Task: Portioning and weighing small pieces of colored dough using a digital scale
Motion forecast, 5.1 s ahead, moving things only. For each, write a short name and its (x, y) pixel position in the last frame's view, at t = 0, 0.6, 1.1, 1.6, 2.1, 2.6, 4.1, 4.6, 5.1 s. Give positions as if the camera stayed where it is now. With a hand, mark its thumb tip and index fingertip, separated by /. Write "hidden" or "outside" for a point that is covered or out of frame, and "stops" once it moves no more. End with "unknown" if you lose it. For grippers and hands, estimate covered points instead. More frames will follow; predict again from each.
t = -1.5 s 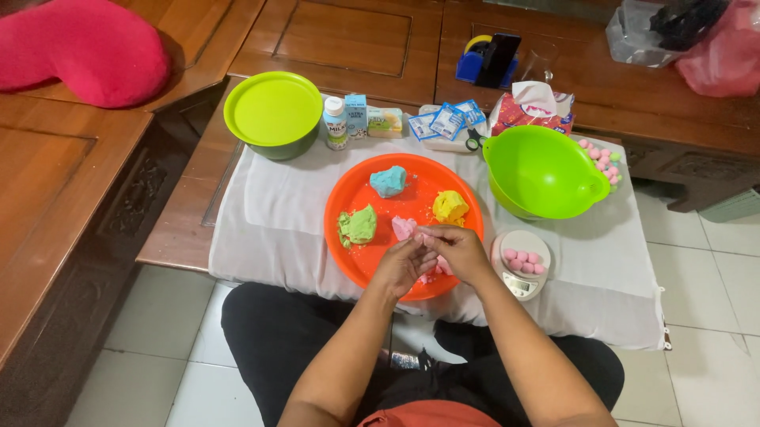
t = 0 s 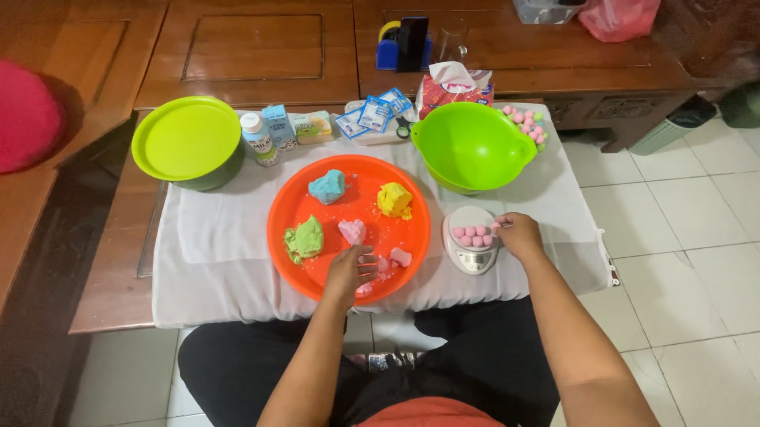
small pink dough ball: (401, 256) (401, 256) (397, 259) (370, 254) (368, 256) (365, 252) hidden hidden hidden
left hand: (362, 243)/(370, 248) (347, 245)/(357, 252) (341, 248)/(352, 254) (367, 248)/(374, 262) (367, 251)/(373, 267) (365, 251)/(366, 271) (350, 252)/(360, 264) (345, 246)/(359, 264) (352, 249)/(361, 262)
right hand: (495, 231)/(497, 222) (498, 227)/(496, 220) (402, 268)/(400, 252) (377, 280)/(370, 254) (376, 283)/(370, 260) (388, 272)/(382, 254) (380, 252)/(386, 252) stops

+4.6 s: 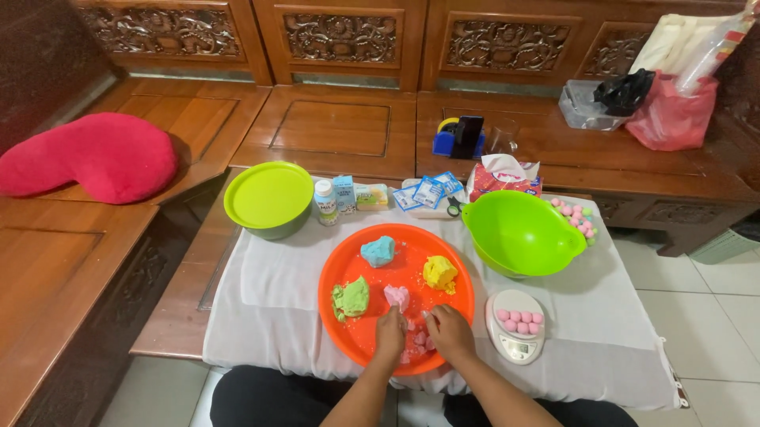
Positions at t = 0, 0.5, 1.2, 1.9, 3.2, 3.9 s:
left hand: (392, 306)/(403, 326) (398, 309)/(405, 324) (400, 312)/(411, 310) (414, 313)/(414, 321) (402, 300)/(412, 329) (384, 311)/(396, 327)
right hand: (428, 317)/(432, 319) (428, 316)/(433, 319) (428, 316)/(435, 322) (430, 319)/(436, 322) (434, 332)/(431, 324) (424, 315)/(414, 299)

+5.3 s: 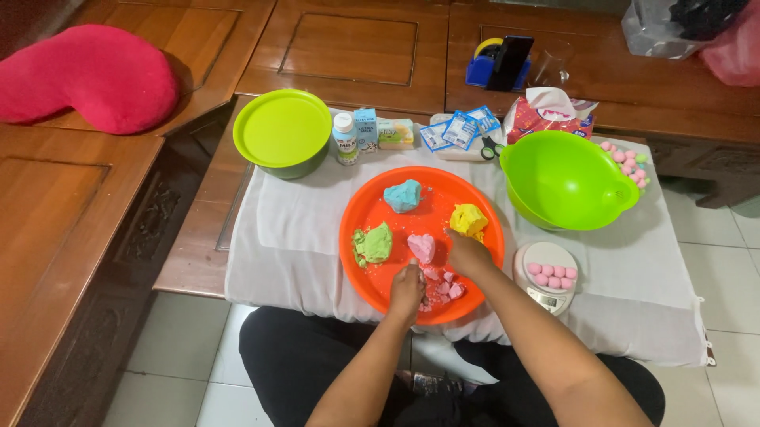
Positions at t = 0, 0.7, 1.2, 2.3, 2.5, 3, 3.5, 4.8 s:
left hand: (412, 257)/(421, 279) (423, 271)/(433, 267) (429, 257)/(430, 255) (414, 248)/(425, 258) (431, 264)/(433, 260) (430, 254)/(440, 274) (433, 259)/(444, 271) (426, 250)/(439, 264)
right hand: (456, 250)/(448, 229) (467, 271)/(471, 275) (455, 287)/(458, 288) (449, 286)/(451, 281) (455, 279)/(454, 273) (440, 283)/(437, 270) (443, 275)/(440, 270) (439, 283)/(434, 261)

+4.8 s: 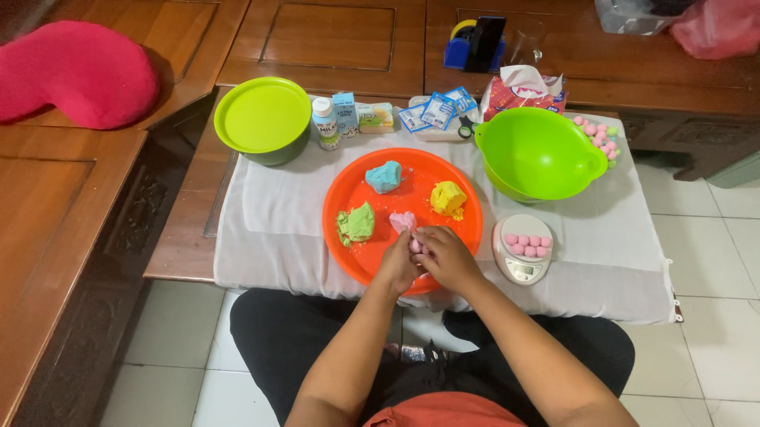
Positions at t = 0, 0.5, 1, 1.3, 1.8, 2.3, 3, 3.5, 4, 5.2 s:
small pink dough ball: (416, 246) (414, 236) (414, 235) (413, 240) (411, 235) (413, 238) (408, 227) (415, 230) stops
right hand: (418, 257)/(413, 237) (419, 250)/(417, 237) (423, 242)/(419, 235) (424, 239)/(419, 236) (414, 248)/(412, 239) (410, 245)/(413, 235) (409, 236)/(407, 226) (413, 240)/(413, 226) (407, 239)/(405, 226) (412, 248)/(412, 219)

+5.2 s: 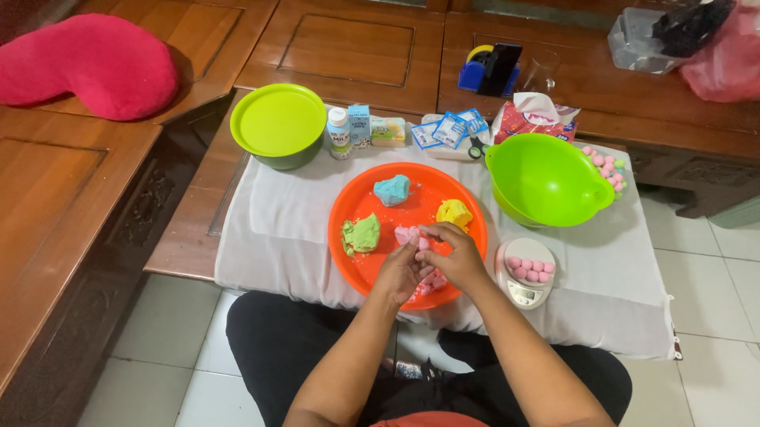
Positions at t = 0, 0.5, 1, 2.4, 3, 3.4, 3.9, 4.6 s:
small pink dough ball: (422, 243) (424, 245) (439, 248) (518, 248) stops
small pink dough piece: hidden hidden hidden (442, 280) (438, 278) (438, 277) (416, 257) (416, 262)
left hand: (414, 234)/(416, 248) (421, 236)/(420, 245) (432, 241)/(438, 253) (392, 244)/(389, 250) (406, 251)/(404, 264) (409, 246)/(409, 256) (405, 237)/(416, 261) (412, 250)/(418, 263)
right hand: (420, 257)/(422, 229) (423, 253)/(424, 238) (442, 254)/(441, 241) (516, 239)/(516, 236) (438, 285)/(434, 284) (441, 280)/(436, 278) (435, 260)/(433, 247) (434, 266)/(437, 270)

